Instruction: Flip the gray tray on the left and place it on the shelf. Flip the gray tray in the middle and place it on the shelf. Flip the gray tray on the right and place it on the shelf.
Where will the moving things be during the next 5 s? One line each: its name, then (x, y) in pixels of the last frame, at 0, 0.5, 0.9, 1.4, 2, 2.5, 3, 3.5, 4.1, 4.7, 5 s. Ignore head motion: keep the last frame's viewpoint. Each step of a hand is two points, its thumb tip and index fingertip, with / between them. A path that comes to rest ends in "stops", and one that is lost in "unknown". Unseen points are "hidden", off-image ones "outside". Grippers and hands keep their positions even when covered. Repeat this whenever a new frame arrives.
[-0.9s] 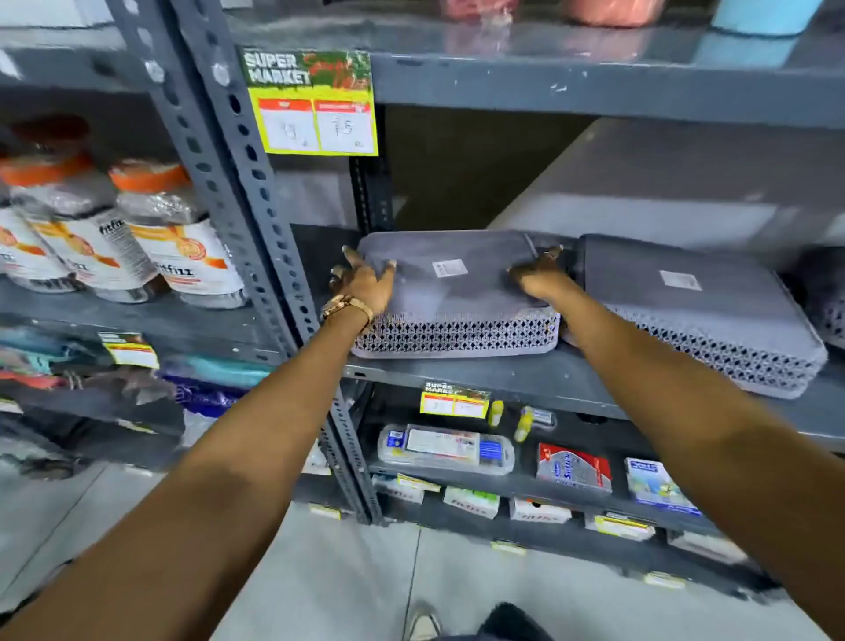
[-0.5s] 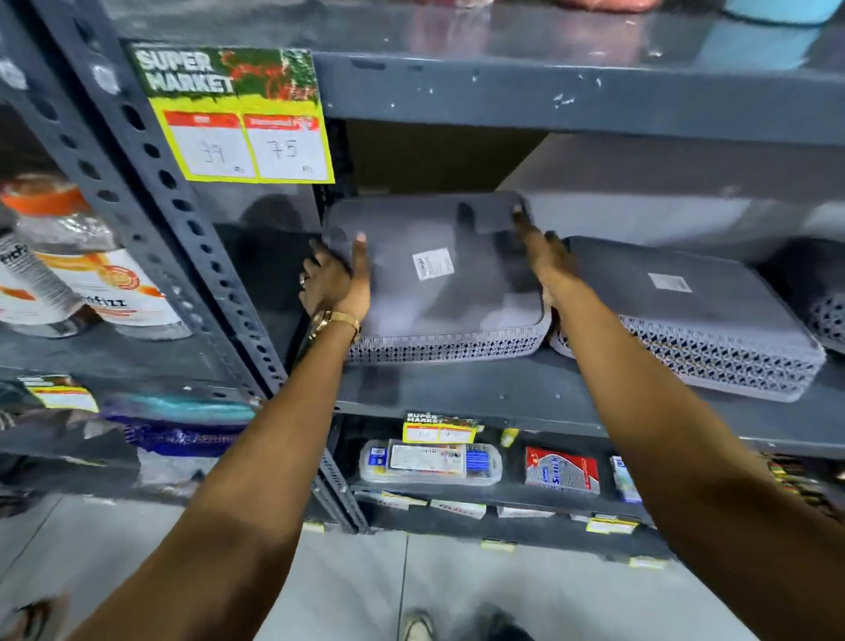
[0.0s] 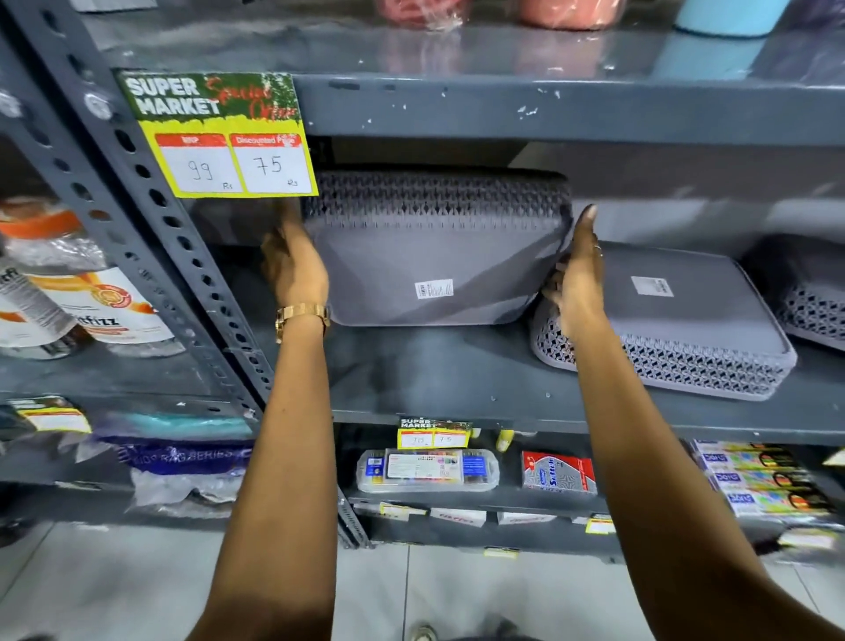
gray perforated plastic tray: (433, 251) (433, 304) (427, 320) (355, 317) stops
gray perforated plastic tray: (667, 317) (667, 317) (667, 317) (676, 313) (712, 263) (692, 307) (681, 323) (660, 322) stops
gray perforated plastic tray: (805, 288) (805, 288) (805, 288) (805, 288) (805, 288) (805, 288) (805, 288) outside outside outside outside
left hand: (278, 205)/(274, 224) (327, 304)/(337, 307) (371, 321)/(329, 316) (613, 278)/(593, 269) (641, 213)/(582, 212) (606, 291)/(584, 314) (632, 353)/(599, 332) outside outside/(826, 212) outside/(832, 268) (838, 332)/(797, 289)
right hand: (597, 199)/(558, 226) (547, 300)/(549, 308) (557, 338)/(568, 324) (711, 288)/(739, 296) outside/(821, 210) outside/(811, 309) (844, 338)/(828, 338) outside outside outside outside

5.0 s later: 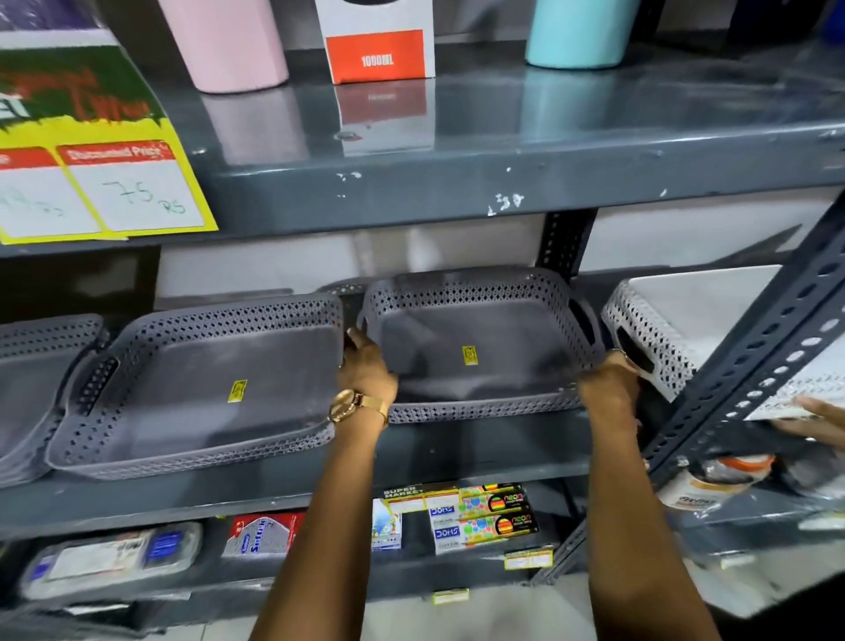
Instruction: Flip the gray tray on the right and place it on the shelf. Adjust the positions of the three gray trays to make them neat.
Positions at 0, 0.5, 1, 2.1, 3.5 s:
gray perforated plastic tray: (37, 394) (37, 394) (12, 396) (65, 367) (41, 399)
gray perforated plastic tray: (211, 386) (211, 386) (221, 385) (230, 350) (215, 402)
gray perforated plastic tray: (475, 346) (472, 352) (469, 356) (458, 332) (468, 381)
left hand: (379, 373)/(348, 331) (349, 365)/(328, 333) (93, 422)/(24, 387) (85, 382)/(79, 368) (43, 446)/(35, 430)
right hand: (589, 381)/(597, 375) (477, 352)/(502, 334) (292, 392)/(350, 384) (332, 356)/(356, 339) (325, 417)/(353, 400)

